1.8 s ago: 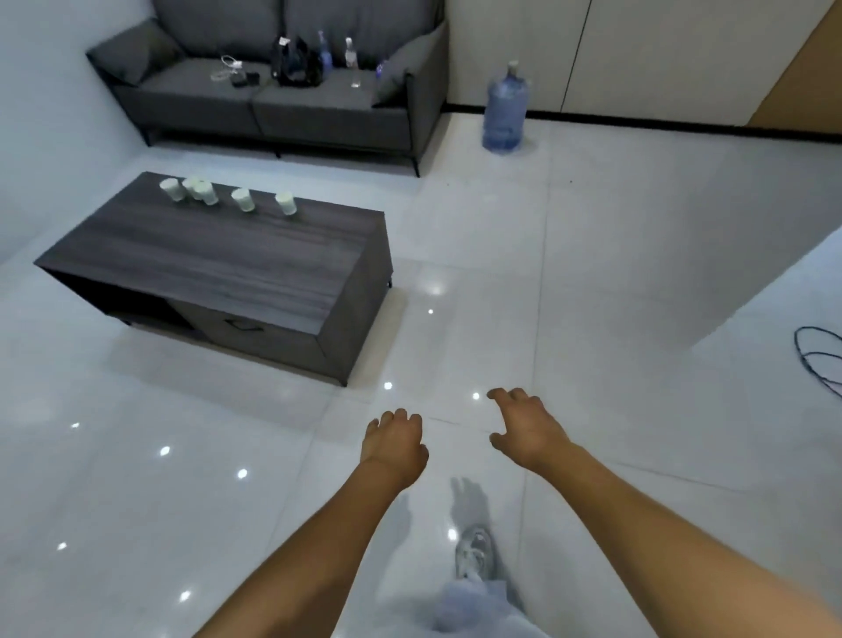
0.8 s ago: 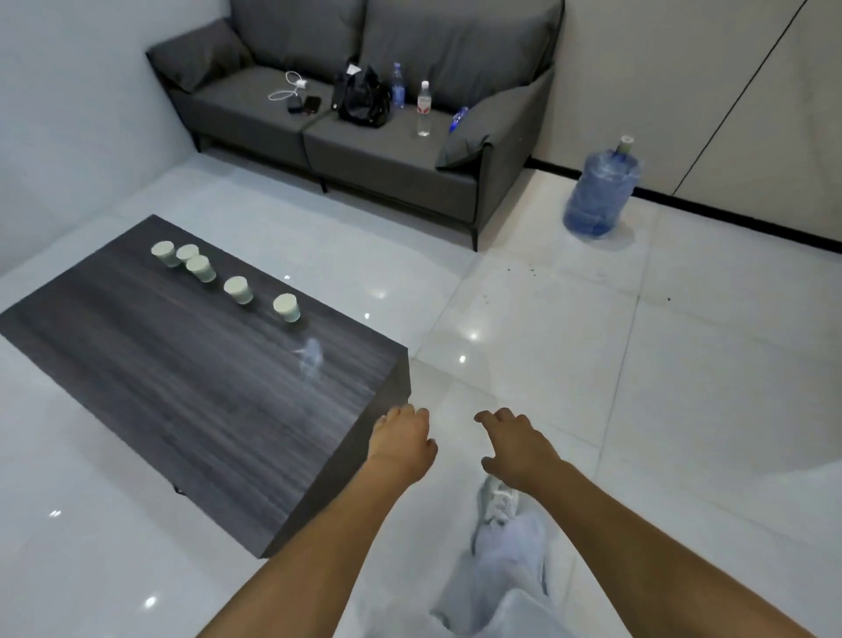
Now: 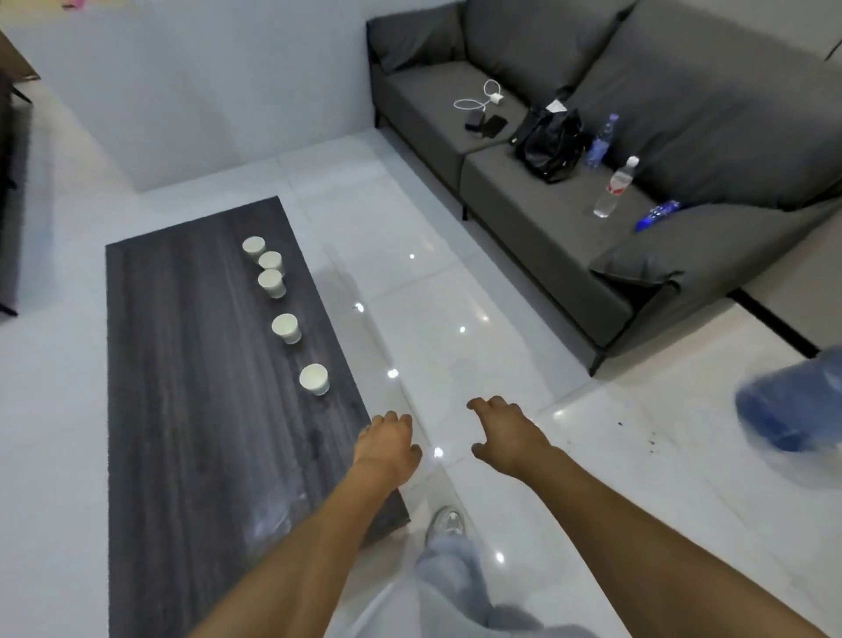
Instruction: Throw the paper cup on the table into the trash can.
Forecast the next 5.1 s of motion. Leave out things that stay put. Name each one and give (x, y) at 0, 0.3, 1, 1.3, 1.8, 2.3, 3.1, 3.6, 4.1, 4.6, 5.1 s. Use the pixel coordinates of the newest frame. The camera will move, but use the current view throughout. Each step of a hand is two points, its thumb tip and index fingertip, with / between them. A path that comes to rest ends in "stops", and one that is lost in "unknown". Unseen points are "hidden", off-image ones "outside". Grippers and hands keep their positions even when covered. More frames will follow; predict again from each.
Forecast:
white paper cup: (314, 380) (314, 380) (314, 380) (314, 380) (314, 380) (314, 380) (314, 372) (279, 360) (359, 465) outside outside
white paper cup: (287, 329) (287, 329) (287, 329) (287, 329) (287, 329) (287, 329) (292, 335) (253, 336) (313, 445) outside outside
left hand: (413, 438)/(405, 421) (411, 361)/(400, 353) (375, 299)/(360, 304) (322, 301)/(311, 309) (292, 317)/(279, 329) (293, 331)/(282, 346) (323, 365)/(300, 376) (282, 350)/(263, 375) (355, 440)/(345, 487) outside outside
right hand: (478, 440)/(471, 399) (474, 349)/(460, 319) (415, 252)/(391, 240) (353, 253)/(330, 245) (296, 260)/(272, 261) (275, 284)/(255, 294) (298, 331)/(277, 339) (259, 328)/(238, 344) (321, 437)/(300, 466) outside outside

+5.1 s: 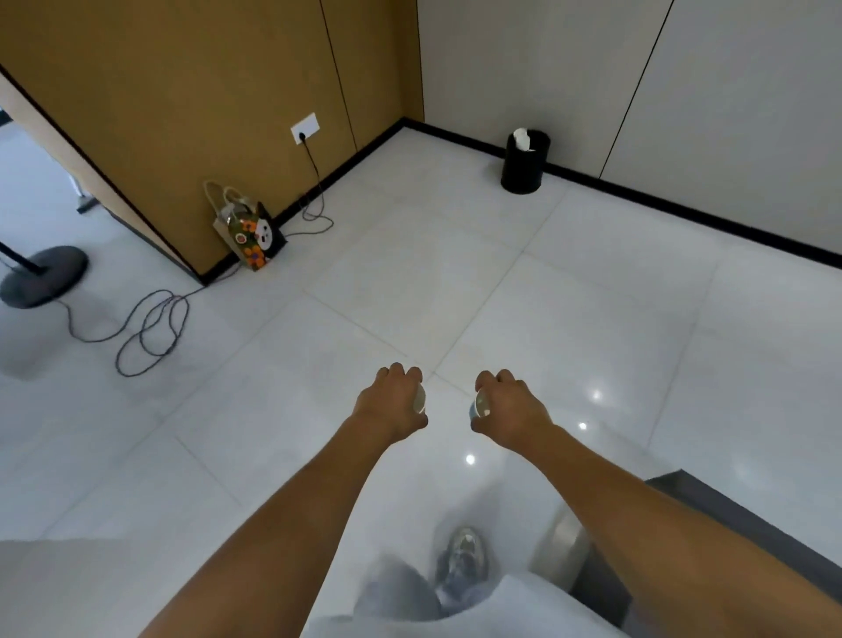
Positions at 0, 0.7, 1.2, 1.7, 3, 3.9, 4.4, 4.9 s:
white paper cup: (418, 399) (427, 173) (474, 92) (491, 42) (515, 39) (521, 119) stops
white paper cup: (480, 406) (468, 182) (511, 104) (521, 56) (535, 30) (519, 119) (520, 137) (518, 114)
left hand: (425, 409)/(415, 376) (430, 180)/(431, 166) (475, 97)/(477, 89) (493, 48)/(493, 42) (520, 41)/(506, 44) (527, 120)/(514, 123) (531, 138)/(516, 139) (522, 116)/(511, 122)
right hand: (474, 419)/(481, 387) (463, 186)/(474, 175) (506, 106)/(516, 100) (516, 58)/(525, 53) (537, 32)/(531, 29) (524, 119)/(514, 119) (525, 137)/(513, 138) (528, 114)/(515, 116)

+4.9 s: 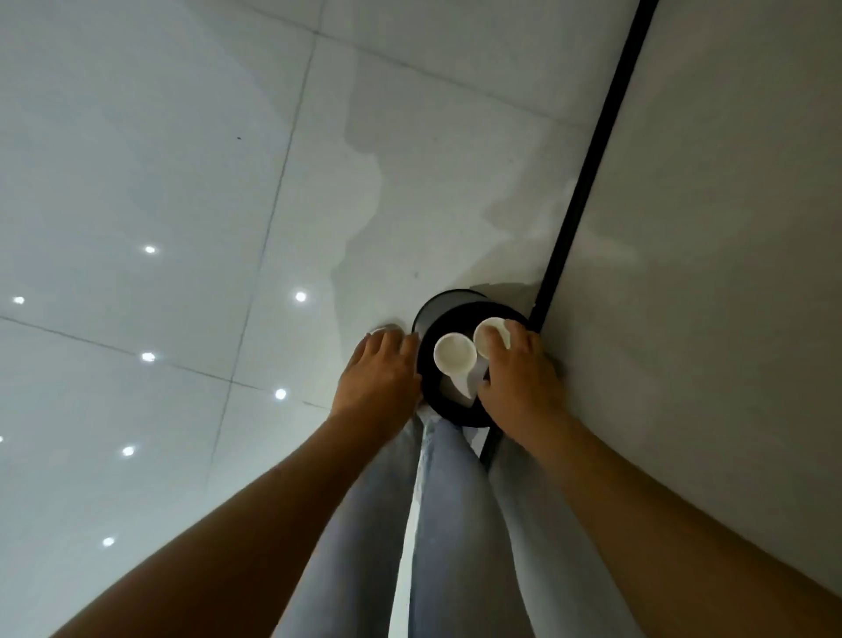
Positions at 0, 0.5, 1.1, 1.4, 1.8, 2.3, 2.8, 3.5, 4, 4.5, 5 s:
left hand: (425, 367)/(416, 324) outside unknown
right hand: (480, 375)/(483, 323) outside unknown

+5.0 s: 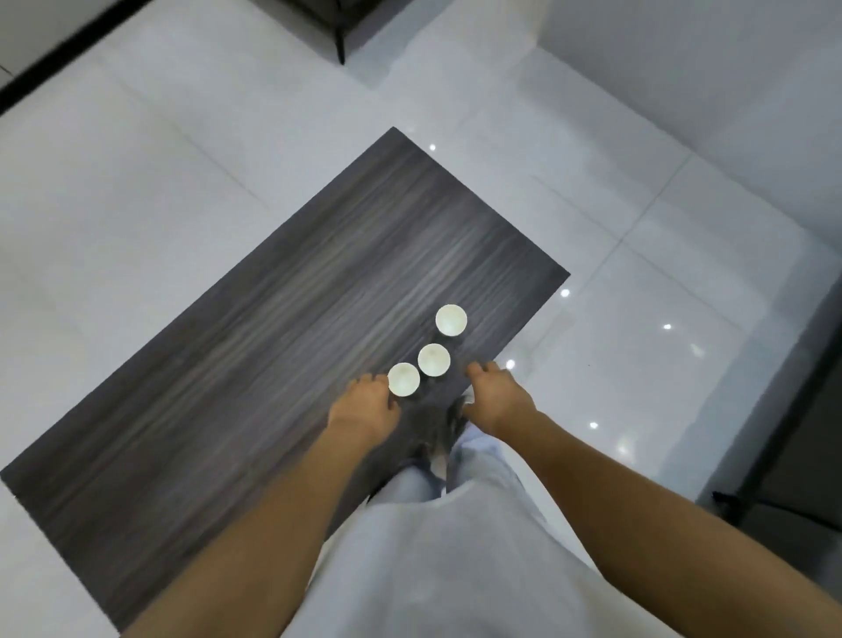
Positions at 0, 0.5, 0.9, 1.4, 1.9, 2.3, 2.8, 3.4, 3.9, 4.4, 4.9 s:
white paper cup: (404, 379) (404, 379) (411, 378) (379, 398) (280, 576) outside outside outside outside outside outside
white paper cup: (434, 359) (434, 359) (424, 369) (412, 373) (311, 491) outside outside outside outside outside outside
left hand: (392, 398)/(382, 384) (413, 372)/(399, 351) (418, 387)/(405, 356) (381, 408)/(369, 380) (298, 584)/(244, 577) outside outside outside outside outside outside
right hand: (464, 402)/(468, 370) (441, 364)/(428, 335) (428, 381)/(411, 353) (413, 386)/(399, 352) (326, 510)/(290, 479) outside outside outside outside outside outside

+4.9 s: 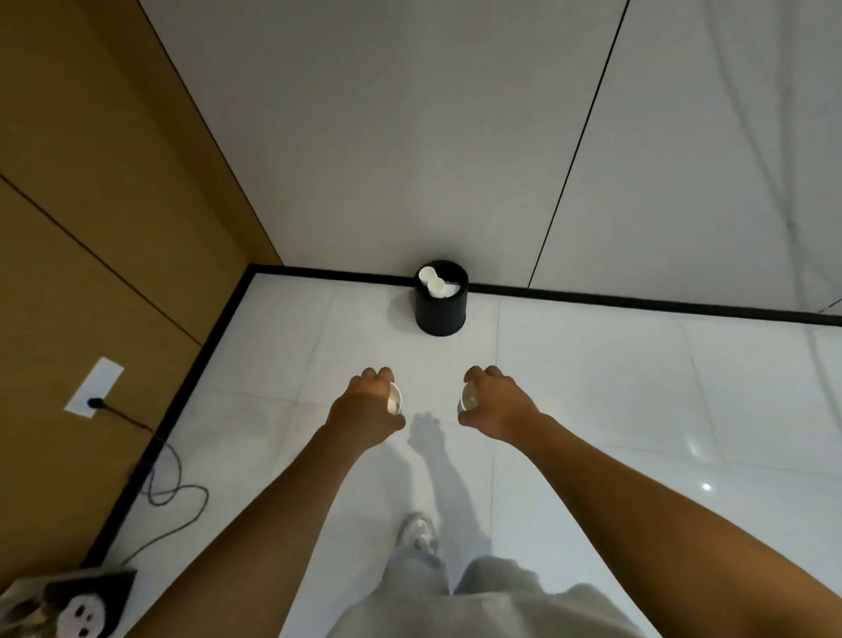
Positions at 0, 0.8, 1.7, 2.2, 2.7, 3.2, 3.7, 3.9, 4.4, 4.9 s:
white paper cup: (393, 399) (421, 208) (415, 216) (428, 266) (431, 276) (441, 222) hidden hidden hidden hidden
white paper cup: (468, 399) (463, 215) (436, 226) (436, 271) (437, 279) (444, 232) hidden hidden hidden hidden
left hand: (402, 410)/(389, 380) (424, 211)/(421, 197) (413, 219)/(423, 214) (424, 271)/(434, 264) (423, 281)/(437, 273) (433, 232)/(443, 235) (461, 229)/(474, 236) (460, 288)/(478, 298) (439, 566)/(460, 583) outside
right hand: (460, 414)/(468, 379) (455, 219)/(466, 210) (427, 231)/(444, 232) (427, 275)/(442, 274) (425, 284)/(445, 278) (441, 243)/(460, 246) (437, 258)/(462, 271) (426, 323)/(450, 347) (372, 606)/outside outside

